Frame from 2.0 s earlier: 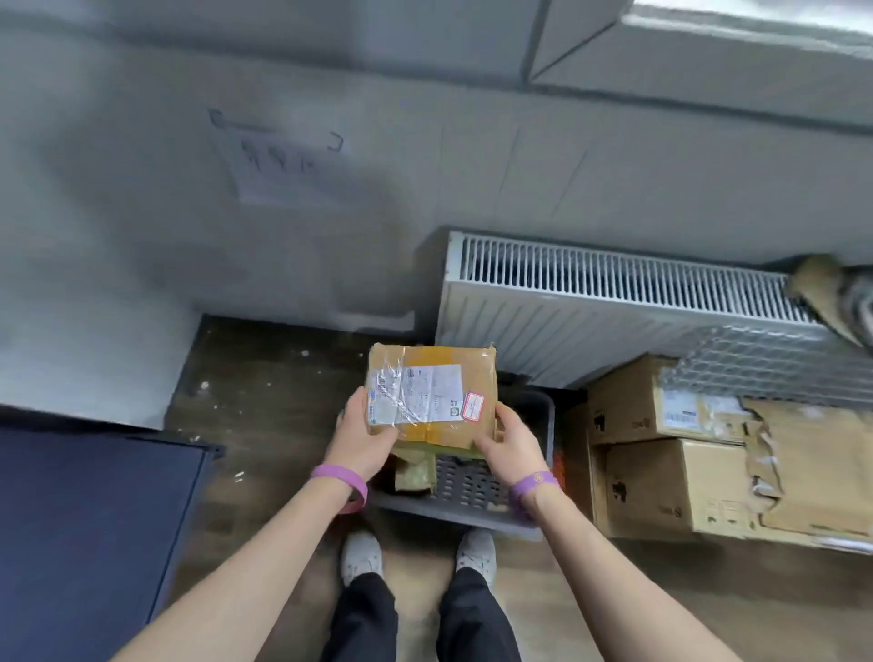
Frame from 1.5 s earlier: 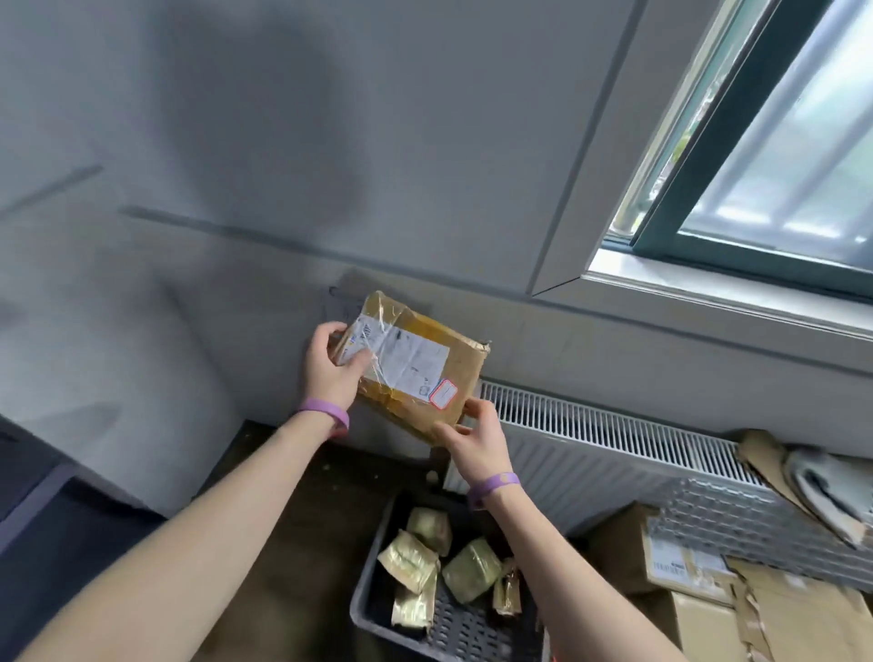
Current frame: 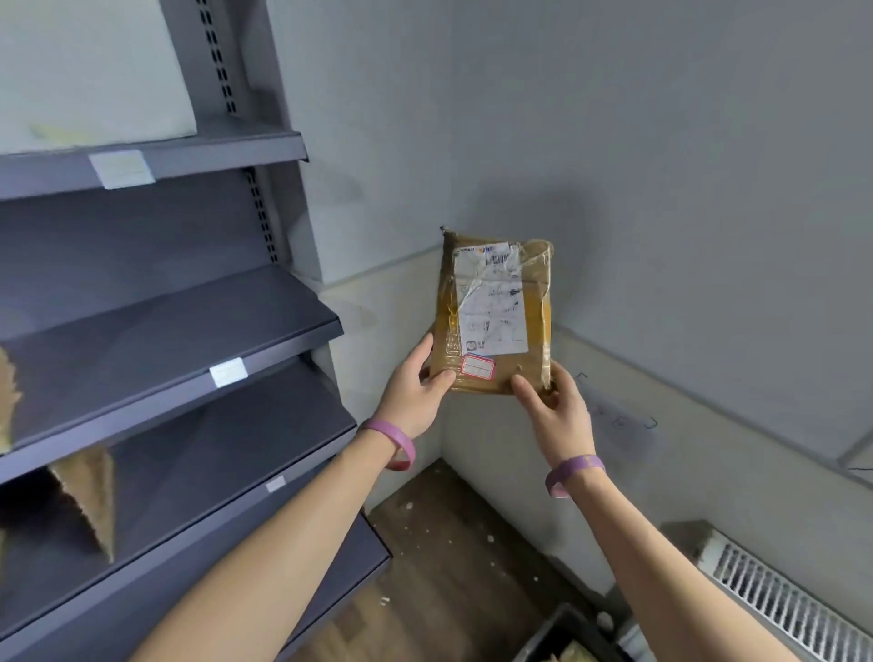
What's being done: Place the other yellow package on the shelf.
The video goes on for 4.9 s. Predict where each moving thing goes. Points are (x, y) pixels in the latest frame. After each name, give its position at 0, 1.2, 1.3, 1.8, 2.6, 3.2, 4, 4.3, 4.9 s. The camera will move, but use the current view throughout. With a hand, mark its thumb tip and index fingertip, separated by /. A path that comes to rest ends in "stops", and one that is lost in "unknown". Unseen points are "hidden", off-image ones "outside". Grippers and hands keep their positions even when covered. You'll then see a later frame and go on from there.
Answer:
flat brown package with yellow tape: (494, 315) outside hidden hidden hidden hidden hidden hidden hidden
right hand: (514, 378)/(531, 360) outside outside unknown

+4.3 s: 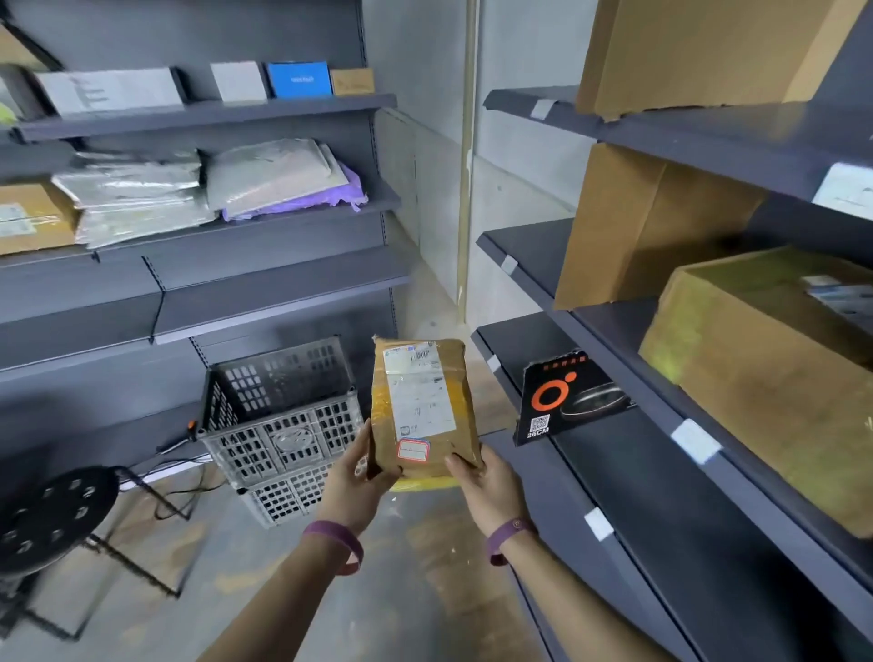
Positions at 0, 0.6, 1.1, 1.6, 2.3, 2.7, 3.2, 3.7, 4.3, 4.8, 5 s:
flat brown package with yellow tape: (423, 411) (431, 360) (448, 396) (457, 451) (523, 572) (536, 567) (538, 558) (633, 518) (658, 522) (662, 515) (664, 515)
left hand: (396, 474)/(376, 420) (394, 377)/(398, 341) (403, 388)/(418, 366) (402, 438)/(421, 415) (452, 545)/(480, 512) (479, 533)/(505, 506) (486, 524)/(510, 499) (572, 483)/(592, 457) (611, 478)/(624, 457) (581, 496)/(621, 478) (587, 493)/(626, 476)
right hand: (448, 456)/(451, 445) (431, 375)/(436, 375) (430, 397)/(444, 402) (429, 463)/(439, 466) (482, 594)/(489, 602) (508, 580)/(514, 591) (511, 572)/(515, 581) (606, 527)/(611, 540) (649, 523)/(680, 543) (614, 543)/(660, 518) (619, 545)/(665, 513)

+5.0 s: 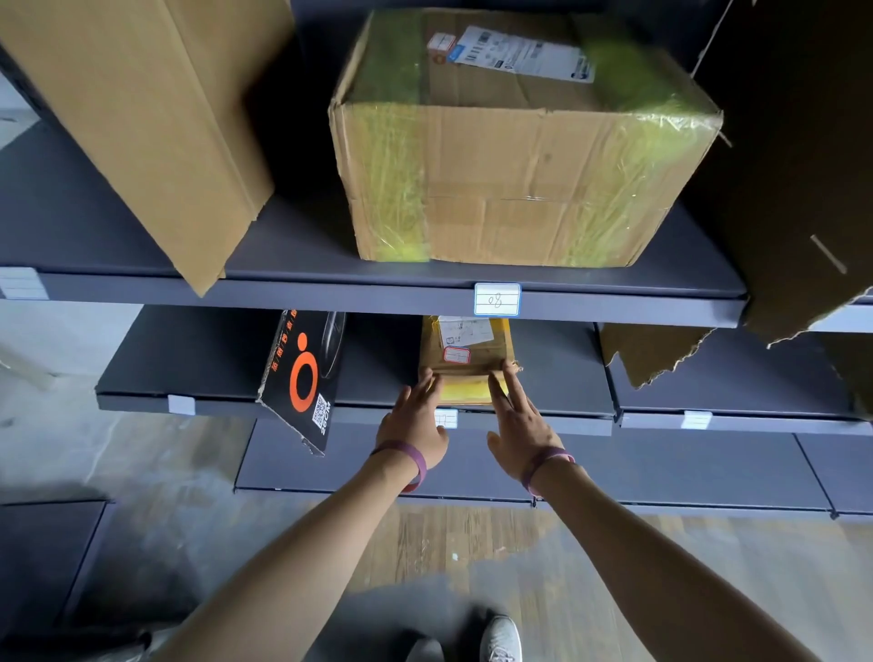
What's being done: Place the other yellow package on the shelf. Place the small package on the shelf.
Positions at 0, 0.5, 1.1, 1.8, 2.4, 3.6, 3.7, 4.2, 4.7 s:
left hand: (436, 421)/(440, 370) (498, 445)/(501, 391) outside outside outside outside outside outside outside
right hand: (495, 426)/(492, 365) (546, 462)/(555, 401) outside unknown

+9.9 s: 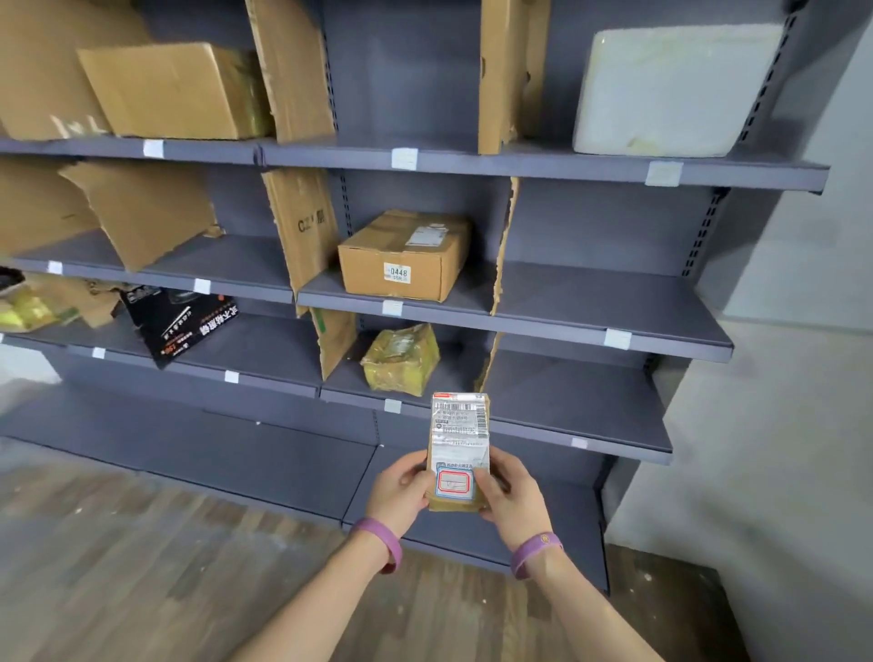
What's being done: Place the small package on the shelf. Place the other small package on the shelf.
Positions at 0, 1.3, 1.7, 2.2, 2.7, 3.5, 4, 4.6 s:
small narrow taped box with white label: (458, 449) (374, 295) (327, 240) (328, 82) (380, 95) (393, 110) (388, 107) (344, 96)
left hand: (434, 476)/(446, 457) (356, 315)/(358, 282) (314, 269)/(315, 231) (320, 110)/(320, 73) (366, 100)/(368, 77) (377, 80)/(383, 72) (376, 93)/(386, 87) (370, 114)/(367, 74)
right hand: (477, 469)/(477, 451) (390, 317)/(393, 297) (348, 270)/(347, 236) (354, 115)/(368, 76) (399, 111)/(414, 82) (401, 97)/(426, 76) (398, 98)/(411, 111) (389, 133)/(410, 91)

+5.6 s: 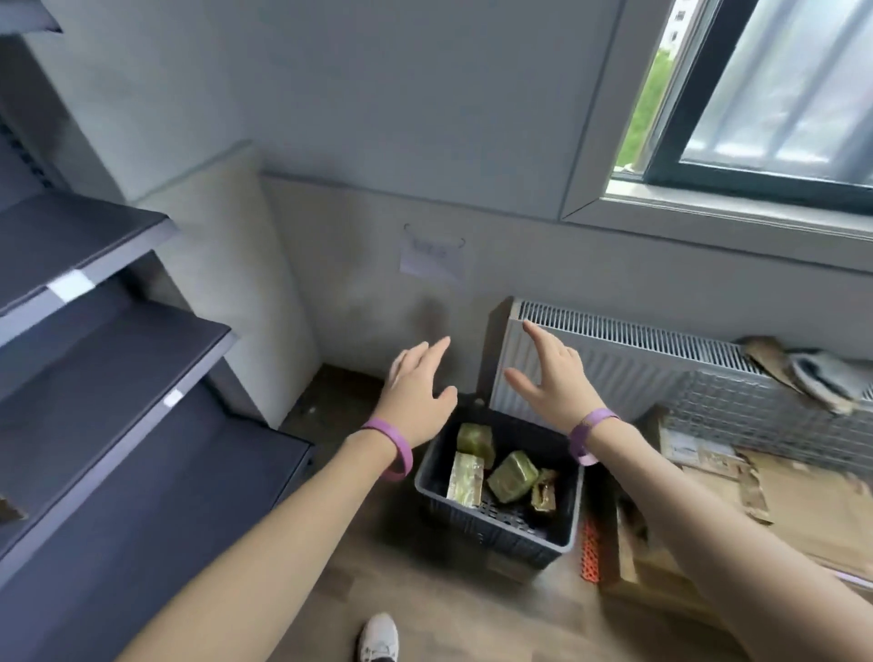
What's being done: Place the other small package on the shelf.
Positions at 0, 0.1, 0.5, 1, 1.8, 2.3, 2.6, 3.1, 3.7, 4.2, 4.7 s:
worn cardboard box with yellow-green tape: (465, 479) (465, 479) (465, 479) (465, 479) (467, 478) (477, 417) (478, 352) (470, 285) (468, 239) (441, 251) (411, 230)
left hand: (451, 382)/(446, 334) (463, 382)/(460, 337) (463, 362)/(463, 341) (461, 404)/(463, 393) (460, 478)/(460, 476) (469, 412)/(473, 410) (453, 330)/(456, 350) (442, 267)/(438, 289) (417, 245)/(435, 250) (430, 217)/(425, 234) (387, 217)/(387, 227)
right hand: (506, 367)/(523, 320) (510, 372)/(528, 329) (496, 366)/(513, 344) (490, 414)/(503, 403) (468, 489)/(487, 482) (484, 426)/(495, 418) (504, 342)/(500, 348) (486, 287)/(494, 271) (497, 258)/(508, 260) (478, 247)/(483, 218) (429, 239)/(442, 221)

